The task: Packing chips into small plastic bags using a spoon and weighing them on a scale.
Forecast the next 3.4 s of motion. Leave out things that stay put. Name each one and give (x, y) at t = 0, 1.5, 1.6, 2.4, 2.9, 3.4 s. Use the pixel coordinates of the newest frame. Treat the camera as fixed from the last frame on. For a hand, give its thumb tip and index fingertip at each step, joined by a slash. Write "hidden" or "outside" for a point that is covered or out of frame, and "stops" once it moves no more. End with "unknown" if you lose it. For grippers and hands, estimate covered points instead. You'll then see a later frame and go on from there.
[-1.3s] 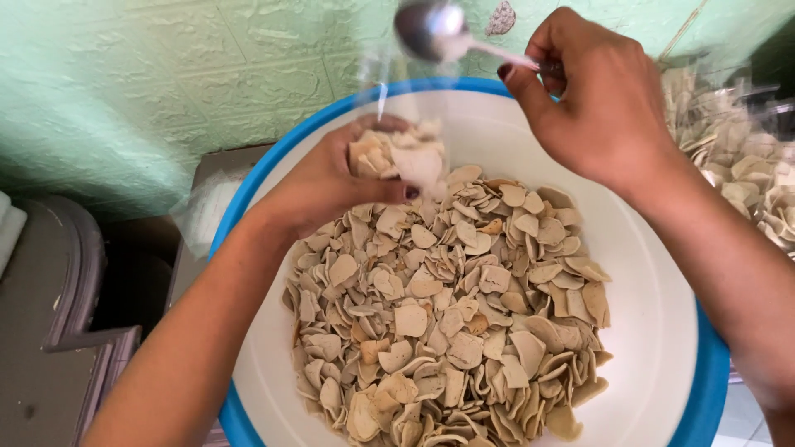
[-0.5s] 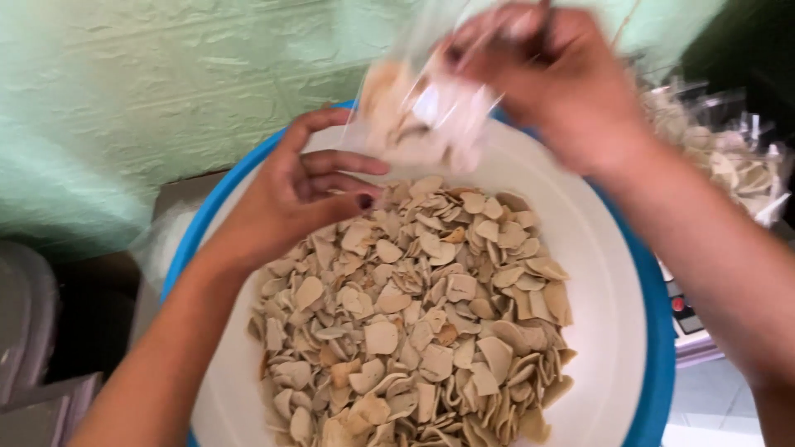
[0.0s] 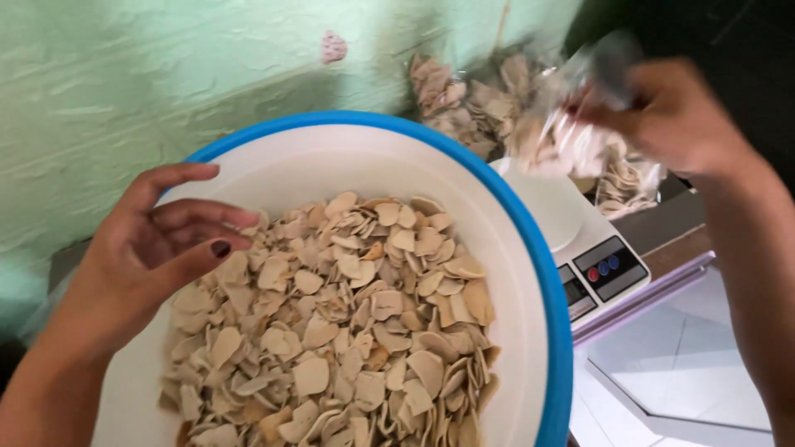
metal spoon: (621, 77) (586, 97) (584, 99) (558, 108) outside (494, 15)
small clear plastic chip bag: (562, 134) (549, 204) (549, 204) (545, 164) (504, 52) (490, 73)
left hand: (221, 246)/(214, 176) (223, 246)/(225, 189) (222, 246)/(225, 189) (226, 244)/(232, 194) (225, 246)/(231, 203) (233, 254)/(239, 206)
right hand: (582, 112)/(574, 106) (599, 129)/(590, 138) (595, 133)/(582, 137) (554, 150)/(559, 163) (523, 21)/(515, 36) (493, 44)/(501, 36)

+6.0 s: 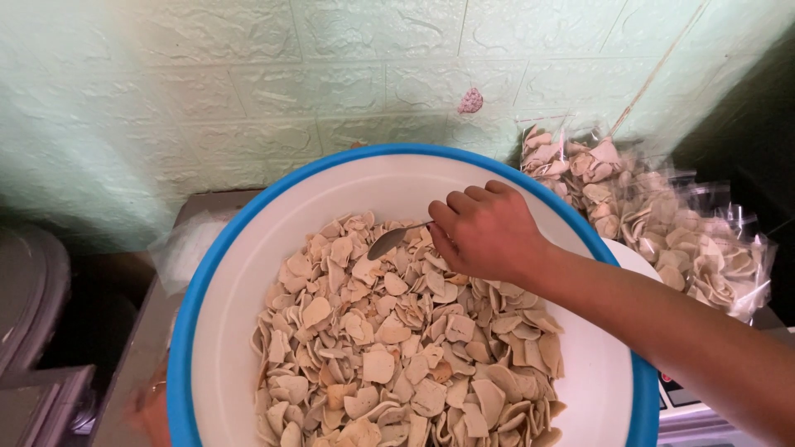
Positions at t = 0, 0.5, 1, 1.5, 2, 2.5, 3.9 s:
metal spoon: (410, 228) (409, 226) (402, 205) (441, 149) (418, 211) (417, 215) (412, 269)
small clear plastic chip bag: hidden hidden (48, 310) (426, 232) (419, 232) (416, 244) (410, 241)
right hand: (433, 227)/(450, 225) (434, 220)/(451, 222) (436, 206)/(446, 204) (455, 182)/(460, 183) (436, 216)/(436, 214) (437, 217)/(436, 219) (437, 264)/(395, 223)

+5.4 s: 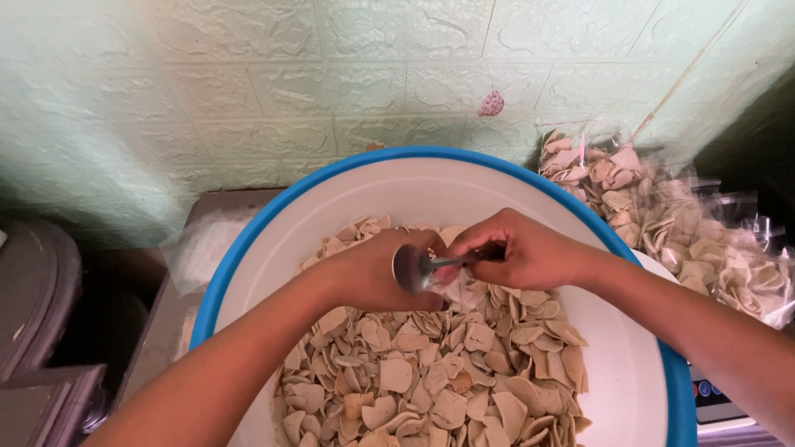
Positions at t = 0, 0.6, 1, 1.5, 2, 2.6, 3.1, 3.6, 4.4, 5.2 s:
metal spoon: (440, 262) (440, 282) (436, 282) (441, 280) (443, 259) (456, 181) (470, 259) (462, 315) (470, 343) (481, 240)
small clear plastic chip bag: (456, 281) (444, 267) (445, 266) (441, 262) (446, 256) (441, 259) (442, 266) (442, 263) (440, 259) (407, 251)
left hand: (441, 311)/(437, 264) (458, 310)/(447, 254) (460, 307)/(454, 247) (453, 315)/(449, 238) (445, 294)/(441, 246) (435, 299)/(433, 252) (436, 303)/(437, 256) (435, 301)/(436, 252) (436, 299)/(434, 244) (398, 281)/(389, 225)
right hand: (469, 267)/(437, 269) (443, 290)/(427, 254) (448, 281)/(429, 269) (445, 293)/(423, 239) (446, 276)/(436, 228) (478, 186)/(490, 185) (493, 264)/(488, 251) (484, 298)/(494, 278) (471, 340)/(484, 319) (509, 207)/(543, 220)

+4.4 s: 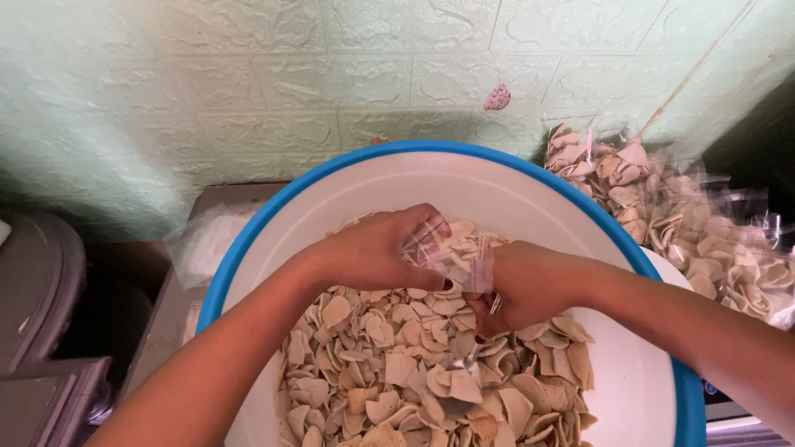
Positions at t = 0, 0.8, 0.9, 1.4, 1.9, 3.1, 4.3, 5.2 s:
metal spoon: (478, 339) (490, 235) (489, 236) (480, 219) (507, 165) (487, 240) (487, 262) (498, 224)
small clear plastic chip bag: (450, 255) (415, 246) (417, 249) (440, 247) (453, 219) (458, 220) (438, 229) (430, 253)
left hand: (447, 294)/(443, 239) (406, 276)/(397, 219) (413, 284)/(406, 226) (437, 285)/(433, 237) (457, 263)/(444, 206) (459, 263)/(449, 210) (428, 263)/(423, 209) (422, 288)/(423, 231)
right hand: (479, 335)/(493, 315) (519, 201)/(553, 215) (519, 201)/(552, 215) (504, 192)/(531, 206) (531, 163)/(557, 171) (505, 232)/(525, 230) (496, 251)/(525, 249) (524, 203)/(551, 221)

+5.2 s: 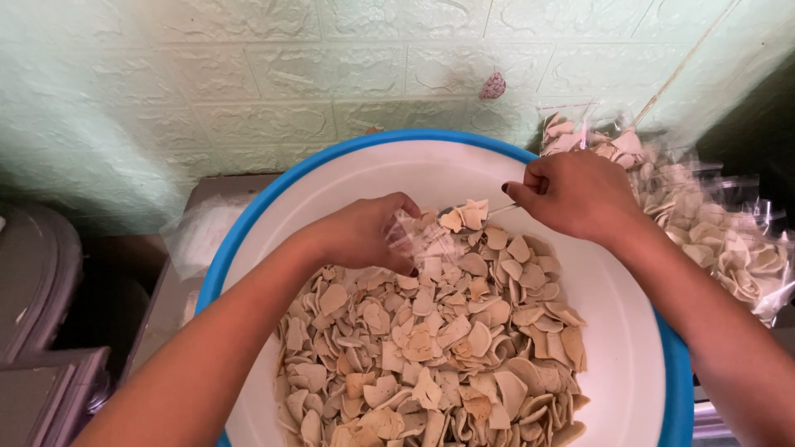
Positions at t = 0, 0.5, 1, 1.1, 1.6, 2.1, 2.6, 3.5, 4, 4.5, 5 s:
metal spoon: (489, 212) (487, 222) (457, 211) (461, 197) (464, 190) (452, 234) (453, 201) (457, 152) (494, 158) (462, 227) (473, 258)
small clear plastic chip bag: (422, 241) (435, 238) (454, 237) (452, 229) (455, 229) (462, 250) (458, 244) (471, 237) (440, 182) stops
left hand: (413, 276)/(415, 220) (421, 270)/(424, 217) (430, 259)/(434, 207) (432, 255)/(436, 201) (438, 249)/(440, 191) (451, 265)/(451, 207) (451, 226)/(458, 218) (490, 291)/(465, 183) (458, 238)/(438, 159) (444, 229)/(432, 159) (444, 238)/(430, 165)
right hand: (515, 191)/(541, 209) (498, 201)/(527, 214) (490, 207)/(497, 196) (494, 195)/(499, 185) (490, 219)/(491, 212) (473, 246)/(479, 248) (477, 234)/(480, 229) (474, 206)/(476, 223) (515, 163)/(522, 172) (488, 220)/(497, 221) (464, 269)/(476, 264)

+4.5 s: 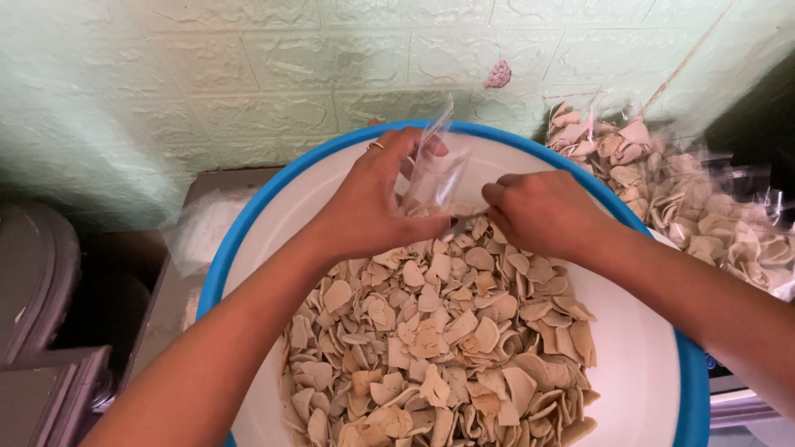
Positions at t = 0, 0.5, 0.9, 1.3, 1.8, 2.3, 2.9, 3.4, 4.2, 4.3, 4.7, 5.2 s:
metal spoon: (467, 220) (479, 252) (459, 306) (445, 298) (456, 319) (494, 209) (481, 213) (489, 122) (464, 280) (461, 277) (461, 280) (456, 295)
small clear plastic chip bag: (435, 176) (440, 177) (440, 184) (442, 187) (434, 185) (410, 194) (439, 230) (423, 204) (420, 192) (426, 196) (423, 185) (429, 181)
left hand: (451, 223)/(438, 150) (451, 232)/(436, 156) (450, 235)/(438, 162) (447, 239)/(437, 166) (446, 237)/(432, 164) (408, 245)/(410, 183) (433, 288)/(434, 212) (442, 245)/(440, 196) (432, 216)/(418, 188) (431, 216)/(423, 194) (434, 207)/(439, 182) (443, 239)/(430, 165)
right hand: (494, 213)/(504, 213) (470, 263)/(482, 258) (473, 295)/(484, 289) (465, 284)/(479, 279) (465, 303)/(478, 294) (523, 177)/(549, 194) (504, 194)/(529, 200) (534, 138)/(542, 134) (476, 264)/(496, 253) (475, 266)/(495, 255) (469, 271)/(488, 260) (467, 288)/(481, 276)

